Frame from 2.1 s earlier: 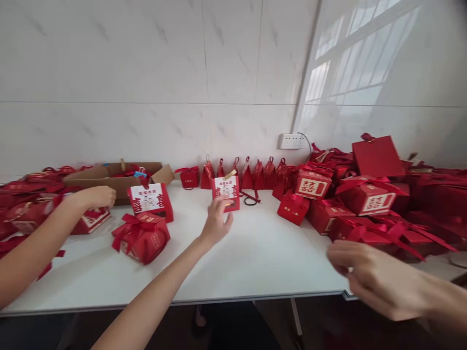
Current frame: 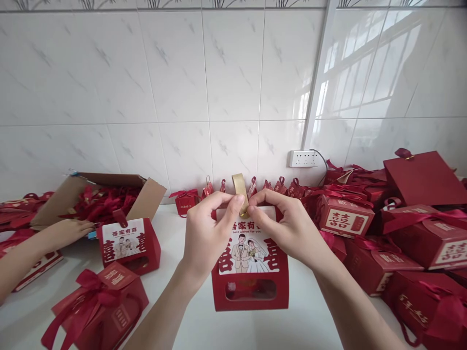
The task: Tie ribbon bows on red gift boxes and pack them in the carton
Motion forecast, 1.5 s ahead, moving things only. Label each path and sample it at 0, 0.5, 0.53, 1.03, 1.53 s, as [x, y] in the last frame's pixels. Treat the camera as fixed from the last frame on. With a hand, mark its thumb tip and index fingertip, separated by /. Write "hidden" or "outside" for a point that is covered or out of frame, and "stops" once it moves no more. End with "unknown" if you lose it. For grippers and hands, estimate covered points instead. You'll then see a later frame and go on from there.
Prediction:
red wedding gift box with gold ribbon loop: [250, 257] [253, 252] [253, 251] [257, 256] [260, 270]
left hand: [242, 198]/[242, 211] [245, 203]/[247, 217] [245, 203]/[247, 217] [245, 199]/[244, 216] [257, 210]/[253, 228]
right hand: [252, 209]/[250, 216] [250, 214]/[264, 226] [251, 213]/[265, 226] [259, 212]/[262, 223] [261, 223]/[268, 234]

